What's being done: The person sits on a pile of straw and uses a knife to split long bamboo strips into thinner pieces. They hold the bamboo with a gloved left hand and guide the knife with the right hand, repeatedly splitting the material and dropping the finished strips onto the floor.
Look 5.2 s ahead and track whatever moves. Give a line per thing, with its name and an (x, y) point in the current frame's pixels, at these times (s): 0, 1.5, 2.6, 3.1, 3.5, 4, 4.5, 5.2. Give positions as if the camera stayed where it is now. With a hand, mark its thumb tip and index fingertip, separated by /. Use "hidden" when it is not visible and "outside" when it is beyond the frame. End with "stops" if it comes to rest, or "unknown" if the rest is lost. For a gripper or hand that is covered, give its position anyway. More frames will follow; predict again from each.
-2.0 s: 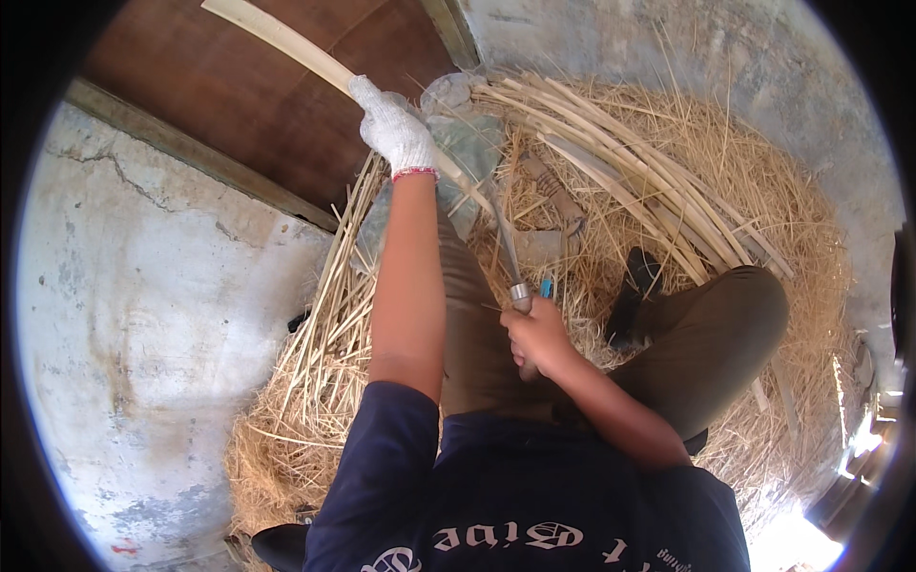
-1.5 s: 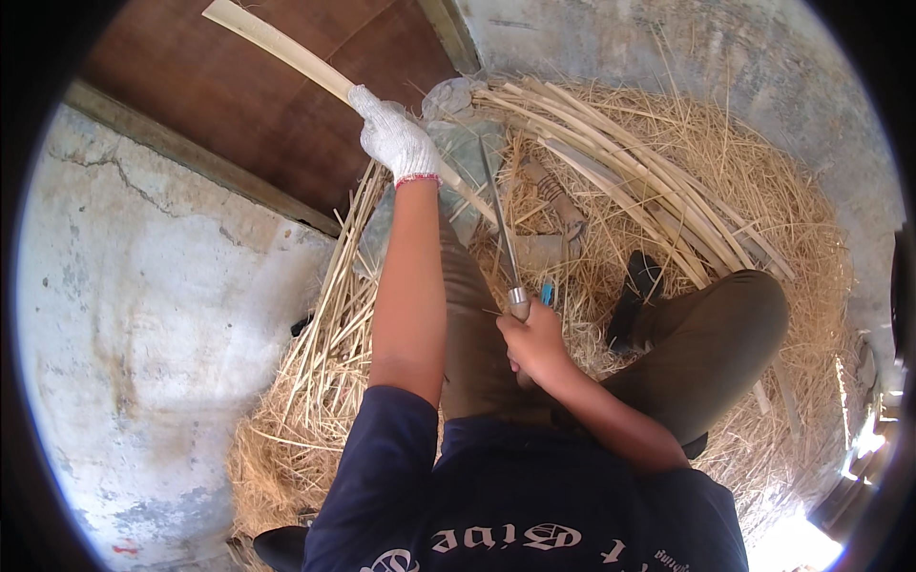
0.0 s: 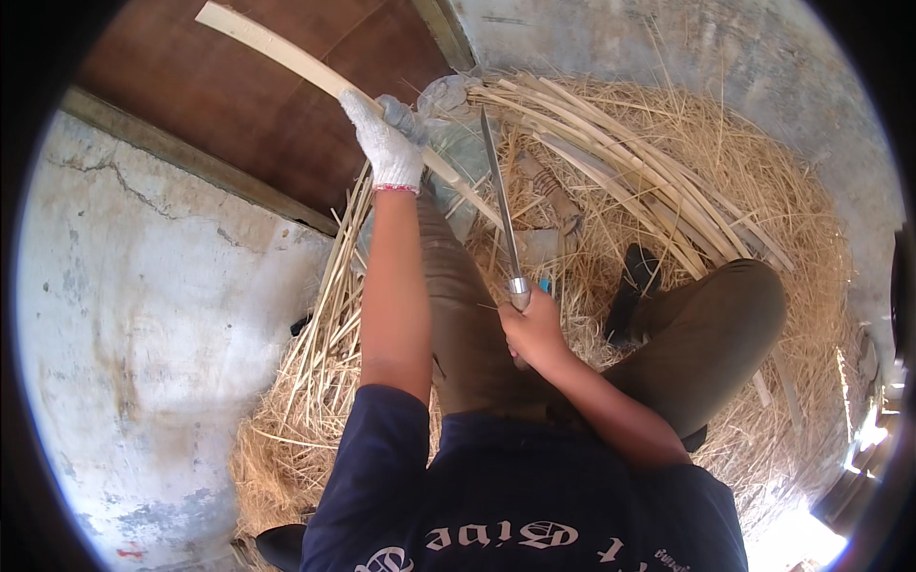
long flat bamboo strip: (348, 90) (341, 96) (388, 81) (393, 84) (401, 82) (379, 93) (246, 288) (248, 305)
machete with wooden handle: (508, 236) (501, 259) (506, 249) (508, 241) (506, 240) (506, 245) (491, 226) (523, 188)
left hand: (340, 94)/(384, 128) (335, 98)/(381, 122) (382, 82)/(420, 115) (386, 86)/(427, 112) (394, 86)/(434, 119) (370, 95)/(409, 130) (176, 350)/(265, 304) (233, 335)/(301, 286)
right hand: (503, 308)/(508, 309) (501, 314)/(505, 308) (508, 295)/(511, 302) (507, 290)/(512, 295) (509, 290)/(514, 300) (517, 293)/(524, 293) (523, 287)/(530, 284) (497, 298)/(525, 297)

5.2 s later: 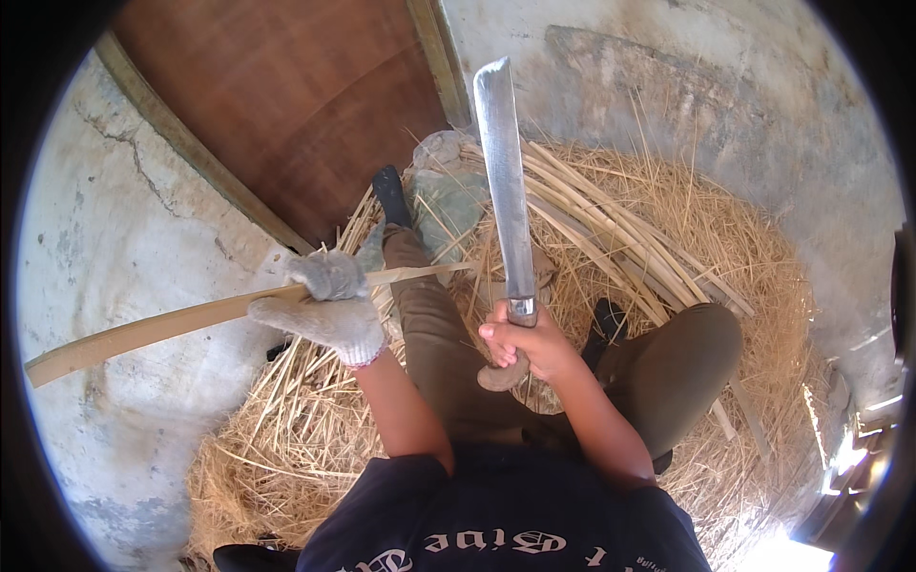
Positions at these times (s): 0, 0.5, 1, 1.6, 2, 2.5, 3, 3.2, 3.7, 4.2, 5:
long flat bamboo strip: (265, 300) (307, 257) (356, 185) (329, 231) (321, 265) (318, 265) (321, 265) (321, 266) (328, 273) (320, 309) (305, 315)
machete with wooden handle: (514, 236) (505, 226) (529, 282) (495, 321) (481, 320) (487, 316) (483, 326) (474, 321) (492, 323) (512, 303) (551, 300)
left hand: (245, 326)/(317, 293) (325, 277)/(398, 271) (369, 222)/(425, 245) (337, 253)/(397, 262) (299, 278)/(358, 275) (297, 279)/(353, 278) (299, 280)/(356, 277) (297, 279)/(354, 277) (290, 286)/(352, 281) (219, 359)/(275, 330) (199, 378)/(246, 339)
right hand: (484, 328)/(508, 329) (482, 346)/(511, 347) (533, 342)/(548, 354) (507, 362)/(519, 372) (497, 368)/(513, 372) (500, 364)/(513, 362) (503, 370)/(514, 364) (502, 369)/(513, 361) (510, 367)/(521, 362) (525, 345)/(535, 339) (535, 339)/(538, 345)

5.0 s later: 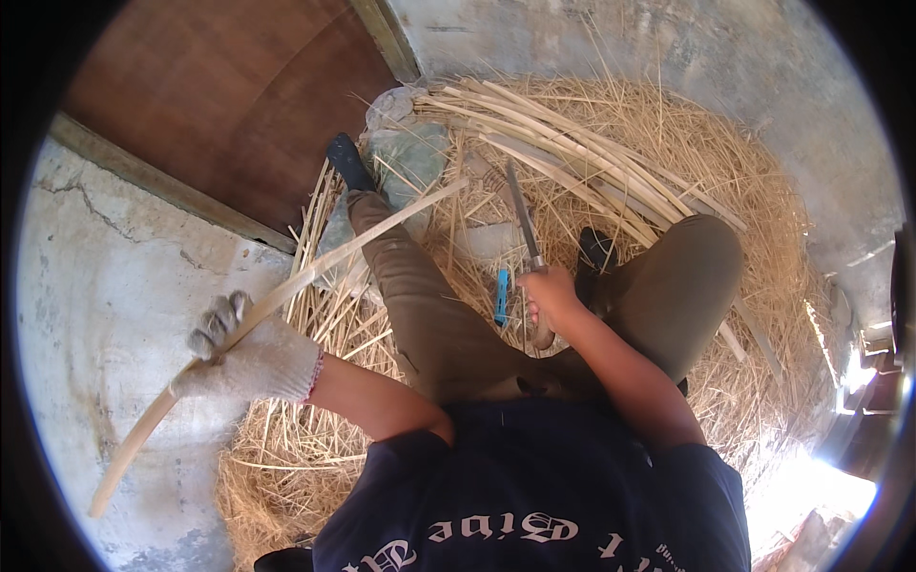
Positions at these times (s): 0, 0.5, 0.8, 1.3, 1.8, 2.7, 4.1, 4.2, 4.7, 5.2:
long flat bamboo strip: (265, 306) (293, 234) (298, 189) (328, 115) (338, 113) (344, 100) (321, 116) (326, 115) stops
machete with wooden handle: (528, 236) (488, 259) (468, 259) (491, 232) (484, 245) (506, 227) (493, 222) (484, 243) (479, 243) (473, 235)
left hand: (178, 403)/(210, 348) (291, 232)/(343, 230) (301, 183)/(344, 185) (341, 119)/(370, 131) (347, 114)/(376, 128) (349, 100)/(379, 119) (327, 114)/(359, 131) (333, 112)/(362, 132) (335, 114)/(367, 125) (341, 113)/(373, 125)
right hand: (519, 280)/(523, 286) (496, 307)/(506, 315) (492, 310)/(502, 310) (497, 294)/(506, 299) (491, 298)/(505, 305) (497, 289)/(510, 303) (497, 287)/(507, 289) (496, 293)/(504, 294) stops

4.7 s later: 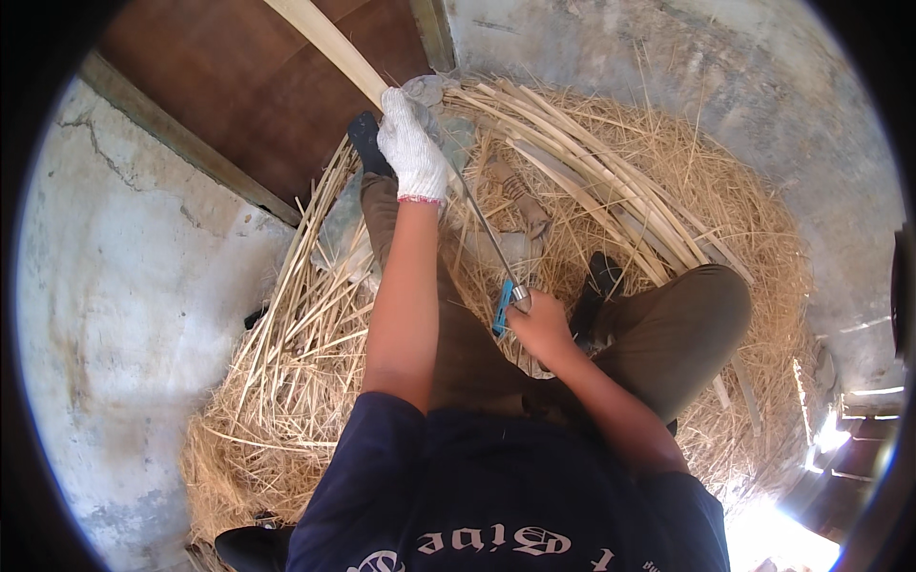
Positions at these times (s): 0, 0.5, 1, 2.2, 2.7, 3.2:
long flat bamboo strip: (378, 92) (374, 92) (375, 92) (277, 174) (269, 328) (279, 357)
machete with wooden handle: (498, 252) (495, 243) (490, 239) (505, 254) (479, 235) (528, 256)
left hand: (381, 90)/(411, 110) (387, 91)/(417, 110) (381, 94)/(411, 119) (272, 173)/(332, 198) (142, 423)/(198, 387) (147, 444)/(198, 424)
right hand: (508, 308)/(517, 310) (505, 305)/(512, 308) (499, 294)/(505, 295) (509, 293)/(517, 288) (508, 292)/(513, 283) (515, 281)/(516, 287)

